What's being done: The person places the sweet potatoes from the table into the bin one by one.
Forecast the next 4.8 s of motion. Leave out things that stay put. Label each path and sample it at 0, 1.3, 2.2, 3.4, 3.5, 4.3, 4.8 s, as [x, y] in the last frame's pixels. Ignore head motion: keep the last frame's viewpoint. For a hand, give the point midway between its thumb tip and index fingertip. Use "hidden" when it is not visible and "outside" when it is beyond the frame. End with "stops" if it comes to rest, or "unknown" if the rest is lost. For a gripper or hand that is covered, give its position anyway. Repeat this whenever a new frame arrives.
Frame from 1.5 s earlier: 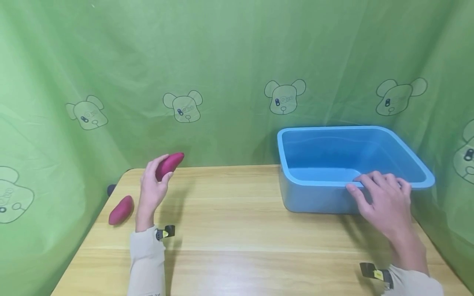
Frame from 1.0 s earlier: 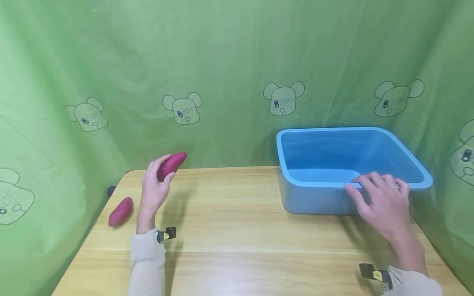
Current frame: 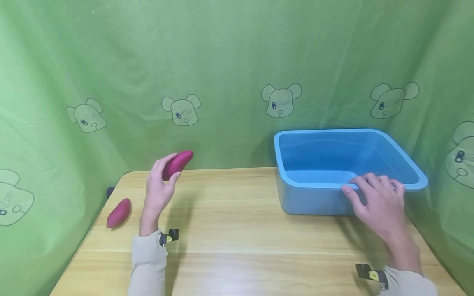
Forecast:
purple sweet potato: [178, 164] [191, 165] [199, 165] [224, 166] [226, 164] [246, 162] [256, 162]
left hand: [191, 163] [205, 163] [214, 163] [238, 164] [240, 163] [261, 160] [271, 159]

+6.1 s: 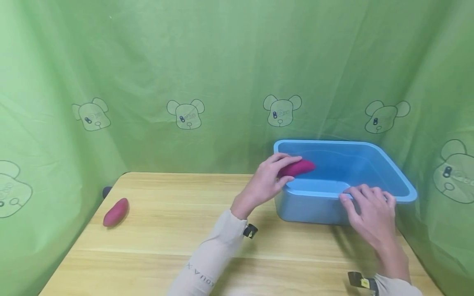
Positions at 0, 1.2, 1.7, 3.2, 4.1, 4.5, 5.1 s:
purple sweet potato: [296, 169] [338, 186] stops
left hand: [308, 167] [323, 173] [319, 175] [285, 174] [249, 175] [238, 173] [221, 171]

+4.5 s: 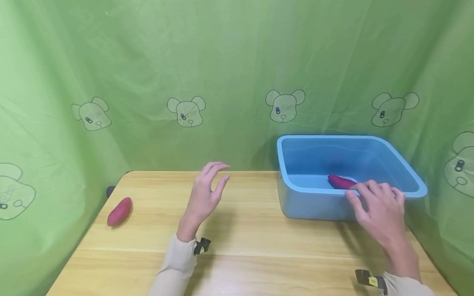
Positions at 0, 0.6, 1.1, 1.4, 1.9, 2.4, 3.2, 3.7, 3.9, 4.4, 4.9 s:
left hand: [241, 171] [223, 170] [209, 168] [203, 168] [196, 169] [189, 170] [178, 173] [171, 176] [169, 177] [164, 181] [159, 185]

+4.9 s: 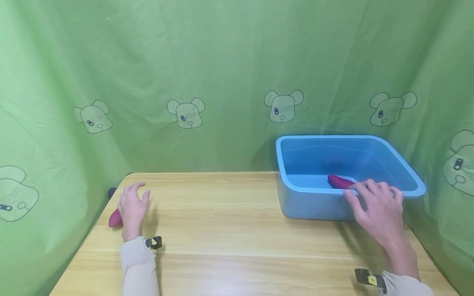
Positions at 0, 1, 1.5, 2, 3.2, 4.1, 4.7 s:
purple sweet potato: [121, 214] [121, 211] [123, 211] [122, 211] [129, 199] [141, 185] [152, 181]
left hand: [160, 186] [148, 198] [144, 204] [143, 204] [149, 191] [159, 178] [171, 176]

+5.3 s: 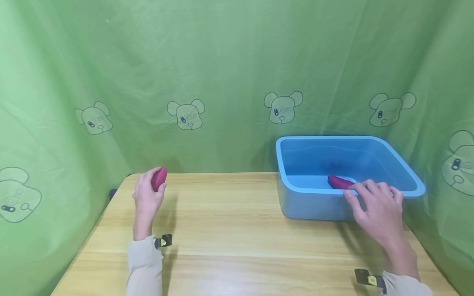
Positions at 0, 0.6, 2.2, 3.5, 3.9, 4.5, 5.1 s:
purple sweet potato: [157, 181] [161, 179] [172, 179] [179, 179] [184, 179] [187, 178] [193, 178]
left hand: [175, 175] [178, 175] [189, 175] [197, 175] [201, 175] [204, 175] [210, 174]

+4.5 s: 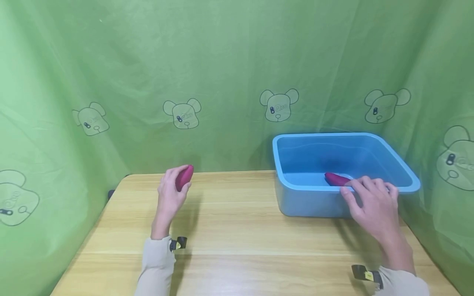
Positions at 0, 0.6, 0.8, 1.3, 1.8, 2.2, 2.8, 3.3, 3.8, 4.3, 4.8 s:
purple sweet potato: [184, 178] [190, 177] [191, 177] [195, 175] [200, 174] [204, 173] [209, 172] [213, 171] [217, 170] [225, 168] [232, 167]
left hand: [201, 174] [207, 173] [208, 173] [212, 171] [218, 170] [222, 169] [226, 169] [230, 168] [234, 166] [241, 165] [249, 165]

